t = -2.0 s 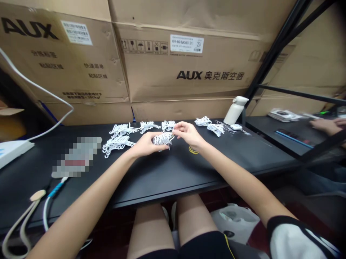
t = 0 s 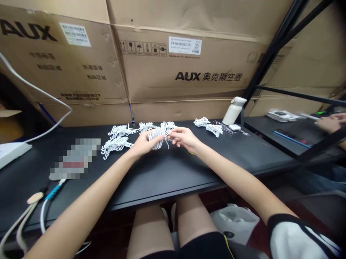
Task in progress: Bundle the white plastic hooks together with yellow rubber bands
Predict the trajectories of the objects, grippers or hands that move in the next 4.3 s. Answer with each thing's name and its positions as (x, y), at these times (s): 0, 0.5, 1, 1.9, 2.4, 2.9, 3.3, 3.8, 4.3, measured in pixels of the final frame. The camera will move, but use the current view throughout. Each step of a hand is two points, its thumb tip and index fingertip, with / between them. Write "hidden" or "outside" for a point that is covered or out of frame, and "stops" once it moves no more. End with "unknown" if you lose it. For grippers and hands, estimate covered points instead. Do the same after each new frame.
bundle of white plastic hooks: (158, 137) (156, 141) (154, 140) (148, 135) (155, 142) (154, 141) stops
yellow rubber band: hidden (161, 138) (162, 140) (155, 132) (159, 138) (164, 144) (165, 146) (167, 147) (167, 147)
left hand: (166, 136)/(164, 139) (161, 133)/(164, 138) (164, 136)/(163, 141) (152, 128)/(154, 131) (163, 142)/(162, 144) (163, 141)/(161, 144) (161, 138)/(159, 142) (161, 141)/(161, 142) (162, 141)/(163, 136)
right hand: (168, 134)/(171, 134) (166, 141)/(165, 141) (165, 142)/(163, 140) (173, 134)/(176, 133) (163, 142)/(161, 143) (164, 144)/(164, 140) (168, 144)/(167, 143) (166, 143)/(165, 144) (168, 149)/(166, 145)

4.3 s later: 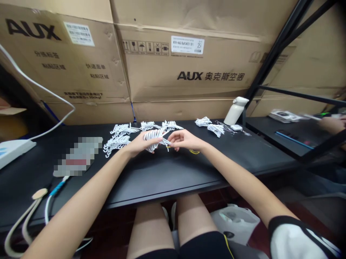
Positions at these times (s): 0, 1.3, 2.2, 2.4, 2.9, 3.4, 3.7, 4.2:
bundle of white plastic hooks: (154, 140) (152, 132) (140, 127) (140, 127) (142, 128) (143, 128) (144, 129) (153, 137)
yellow rubber band: (169, 146) (169, 137) (171, 136) (170, 137) (173, 153) (175, 152) (186, 148) hidden
left hand: (163, 140)/(165, 135) (162, 131)/(161, 130) (146, 122)/(148, 119) (147, 122)/(149, 119) (150, 124)/(151, 122) (153, 125)/(152, 127) (154, 126)/(151, 128) (163, 135)/(162, 134)
right hand: (169, 147)/(168, 144) (172, 137)/(173, 135) (171, 137)/(171, 134) (171, 138)/(171, 134) (170, 138)/(174, 136) (178, 148)/(177, 151) (188, 145)/(189, 146) (169, 138)/(169, 133)

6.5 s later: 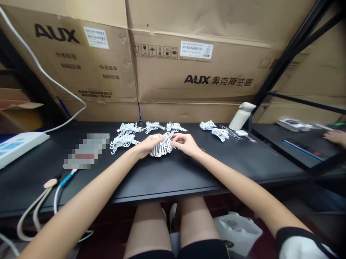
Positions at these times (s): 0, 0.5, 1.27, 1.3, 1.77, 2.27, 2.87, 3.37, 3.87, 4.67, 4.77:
bundle of white plastic hooks: (162, 147) (165, 146) (166, 147) (166, 147) (166, 147) (162, 148) (160, 146) (160, 146) (155, 139) (158, 140) (159, 140)
left hand: (170, 137)/(165, 142) (172, 138)/(169, 142) (172, 138)/(171, 141) (172, 138)/(171, 142) (172, 139)/(170, 143) (170, 138)/(168, 141) (168, 135)/(164, 136) (164, 131)/(161, 130) (156, 131)/(157, 130) (164, 143)/(165, 134) (164, 143)/(165, 134)
right hand: (170, 142)/(173, 144) (171, 135)/(172, 137) (170, 137)/(170, 138) (170, 137)/(171, 138) (170, 140)/(169, 142) (168, 139)/(170, 145) (167, 150)/(165, 150) (168, 146)/(168, 150) (161, 139)/(161, 144) (164, 145)/(161, 144) (165, 145)/(160, 142)

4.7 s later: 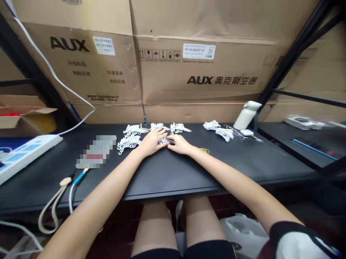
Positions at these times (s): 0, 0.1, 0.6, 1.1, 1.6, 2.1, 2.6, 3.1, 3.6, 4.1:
bundle of white plastic hooks: (225, 133) (225, 133) (225, 133) (223, 132) (212, 127) (186, 136) (187, 138) (181, 146) (180, 142) (178, 139)
yellow rubber band: hidden hidden hidden hidden hidden hidden (180, 142) (173, 146) (173, 143) (169, 140)
left hand: (168, 144)/(168, 135) (168, 144)/(168, 134) (167, 143)/(167, 133) (167, 142)/(168, 134) (175, 144)/(175, 129) (182, 147)/(179, 132) (188, 149)/(189, 141) (188, 152)/(185, 151) (186, 153)/(184, 148) (181, 146)/(181, 143)
right hand: (168, 145)/(165, 144) (168, 145)/(164, 143) (209, 115)/(209, 110) (216, 132)/(221, 129) (213, 119)/(208, 122) (187, 130)/(179, 132) (189, 134)/(182, 134) (188, 138)/(187, 137) (184, 147)/(185, 148) (185, 144)/(186, 146)

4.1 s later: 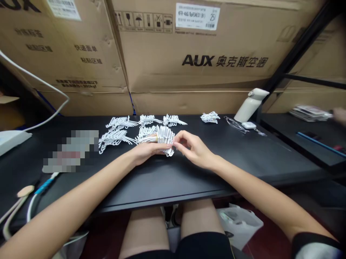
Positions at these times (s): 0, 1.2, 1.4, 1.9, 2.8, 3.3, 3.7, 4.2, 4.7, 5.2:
bundle of white plastic hooks: (165, 140) (167, 143) (166, 143) (170, 149) (167, 156) (176, 135) (175, 143) (176, 149) (175, 155) (172, 148)
yellow rubber band: (157, 137) (159, 142) (158, 140) (163, 145) (160, 151) hidden hidden hidden hidden hidden
left hand: (173, 145)/(173, 141) (175, 151)/(172, 142) (172, 149)/(170, 143) (177, 160)/(179, 156) (169, 166)/(173, 170) (175, 143)/(170, 133) (171, 147)/(176, 140) (174, 156)/(175, 145) (175, 161)/(176, 154) (171, 156)/(175, 145)
right hand: (176, 143)/(178, 145) (174, 149)/(176, 150) (174, 144)/(177, 144) (183, 150)/(187, 147) (174, 149)/(177, 148) (180, 130)/(184, 133) (174, 137)/(177, 139) (181, 146)/(177, 142) (181, 155)/(182, 157) (180, 156)/(185, 151)

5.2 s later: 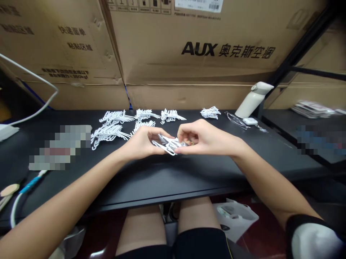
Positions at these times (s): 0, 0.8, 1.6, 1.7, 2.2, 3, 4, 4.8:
bundle of white plastic hooks: (169, 145) (170, 140) (167, 154) (166, 155) (163, 156) (160, 140) (160, 134) (140, 122)
yellow rubber band: hidden hidden (174, 155) (174, 158) (170, 159) (169, 144) (171, 138) (184, 124)
left hand: (169, 153)/(173, 142) (168, 143)/(167, 139) (175, 161)/(175, 161) (174, 161)/(173, 165) (171, 159)/(170, 165) (168, 136)/(166, 143) (169, 138)/(168, 124) (149, 116)/(147, 119)
right hand: (178, 153)/(184, 148) (182, 134)/(188, 134) (176, 145)/(182, 144) (181, 148)/(186, 145) (182, 160)/(183, 156) (178, 133)/(181, 138) (171, 141)/(173, 139) (183, 122)/(186, 125)

